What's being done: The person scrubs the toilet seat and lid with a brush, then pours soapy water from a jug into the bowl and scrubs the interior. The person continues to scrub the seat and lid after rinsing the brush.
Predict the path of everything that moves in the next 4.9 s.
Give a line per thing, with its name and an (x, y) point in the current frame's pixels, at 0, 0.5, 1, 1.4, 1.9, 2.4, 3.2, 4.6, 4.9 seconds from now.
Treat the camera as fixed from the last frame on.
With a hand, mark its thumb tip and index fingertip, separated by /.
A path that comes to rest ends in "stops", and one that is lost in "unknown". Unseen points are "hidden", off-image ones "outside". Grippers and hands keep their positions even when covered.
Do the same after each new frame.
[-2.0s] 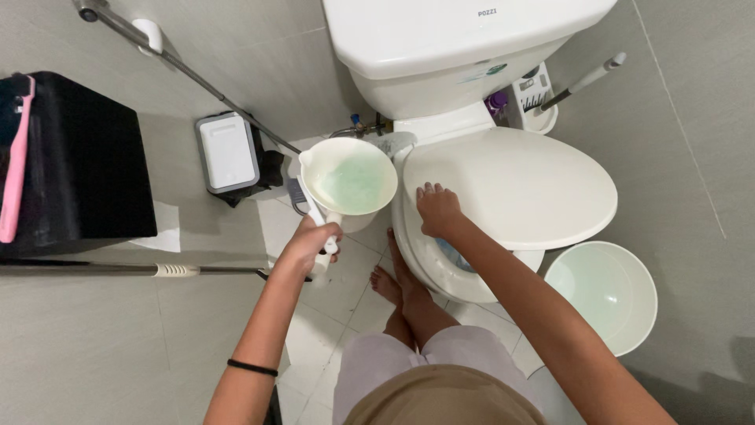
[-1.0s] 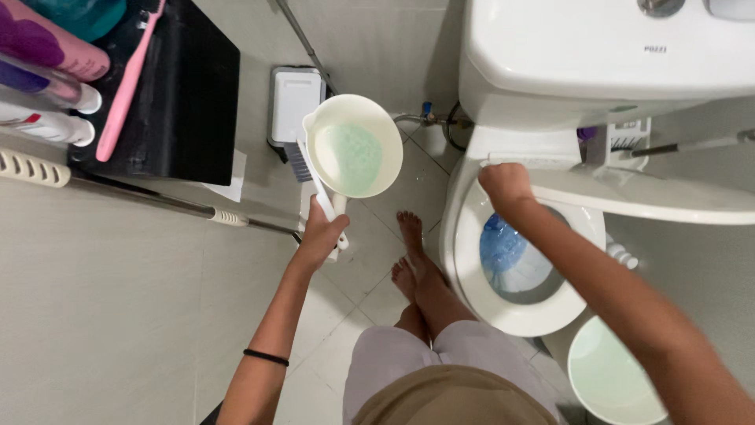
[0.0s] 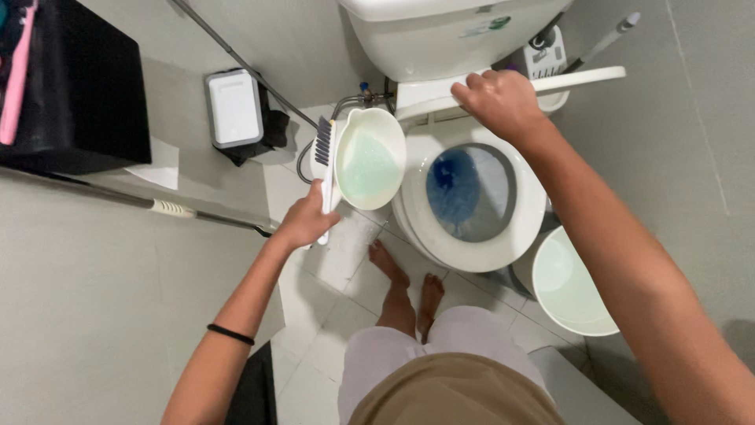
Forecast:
cream plastic water dipper: (369, 159) (436, 215) (511, 206) (450, 218) (328, 157) (249, 103) (248, 96) (206, 86) (206, 86)
white scrub brush with dark bristles: (327, 177) (396, 213) (471, 214) (398, 229) (294, 201) (256, 152) (257, 147) (280, 138) (359, 152)
white toilet lid: (507, 92) (491, 119) (497, 136) (509, 132) (507, 116) (503, 107) (493, 114) (453, 161) (453, 161)
left hand: (333, 220)/(324, 185) (390, 255)/(383, 217) (484, 242)/(458, 216) (413, 258)/(407, 234) (320, 223)/(307, 202) (286, 152)/(275, 150) (286, 145)/(278, 144) (294, 153)/(295, 153) (362, 164)/(363, 167)
right hand: (476, 96)/(473, 97) (577, 109)/(576, 97) (567, 133)/(561, 116) (553, 132)/(547, 116) (433, 126)/(432, 125) (430, 136)/(427, 122) (417, 135)/(408, 116) (349, 157)/(342, 129) (383, 172)/(387, 141)

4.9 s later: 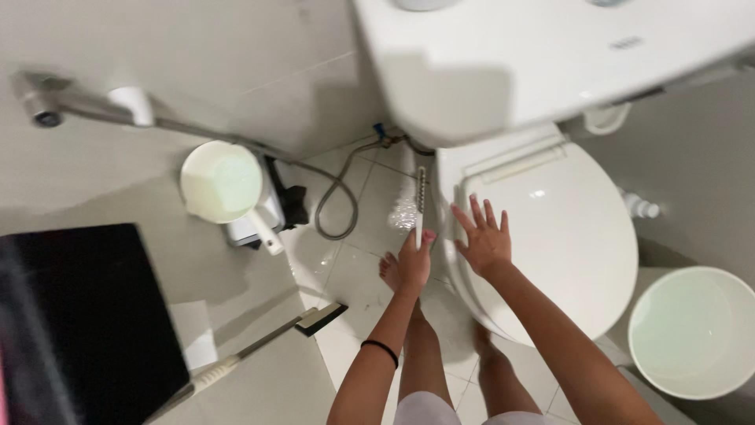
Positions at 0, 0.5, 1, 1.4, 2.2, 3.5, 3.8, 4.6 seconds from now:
white scrub brush with dark bristles: (420, 218) (443, 254) (452, 302) (456, 301) (559, 293) (686, 92) (600, 143) (718, 130)
white toilet lid: (551, 242) (543, 251) (554, 245) (568, 249) (718, 254) (704, 137) outside outside
left hand: (427, 234)/(427, 234) (459, 278)/(454, 266) (474, 310)/(471, 301) (473, 322)/(471, 308) (555, 315)/(566, 327) (673, 133)/(669, 73) (617, 157)/(599, 133) (706, 159)/(682, 165)
right hand: (456, 243)/(454, 205) (553, 304)/(567, 288) (582, 303)/(578, 304) (603, 308)/(588, 316) (723, 210)/(702, 205) (695, 46)/outside (730, 92)/outside (699, 127)/(685, 100)

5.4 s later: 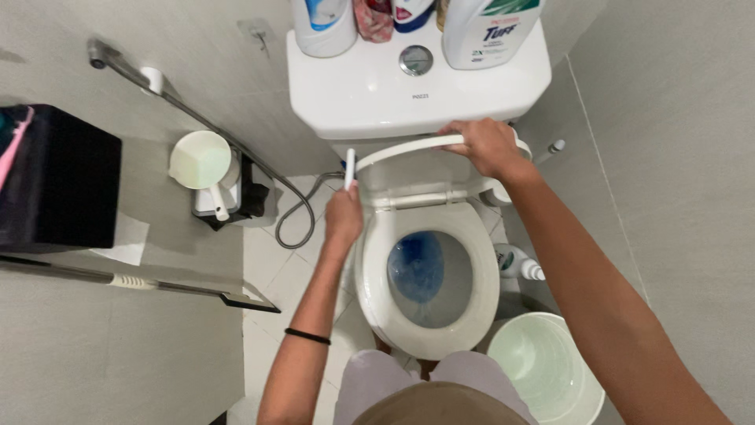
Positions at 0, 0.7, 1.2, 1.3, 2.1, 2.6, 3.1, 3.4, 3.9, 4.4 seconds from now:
white scrub brush with dark bristles: (349, 182) (364, 164) (342, 183) (345, 186) (336, 200) (426, 153) (377, 166) (347, 178) (363, 168) (458, 162)
left hand: (358, 175)/(363, 193) (372, 170)/(376, 194) (350, 179)/(355, 202) (349, 176)/(354, 199) (340, 184)/(350, 207) (423, 148)/(432, 179) (377, 159)/(388, 188) (353, 165)/(363, 193) (364, 162)/(373, 200) (451, 170)/(443, 185)
right hand: (436, 149)/(442, 134) (433, 146)/(445, 136) (434, 145)/(446, 136) (434, 145)/(445, 136) (432, 143)/(444, 132) (442, 140)/(452, 130) (438, 142)/(447, 131) (440, 142)/(451, 131) (435, 151)/(445, 141) (458, 162)/(460, 150)

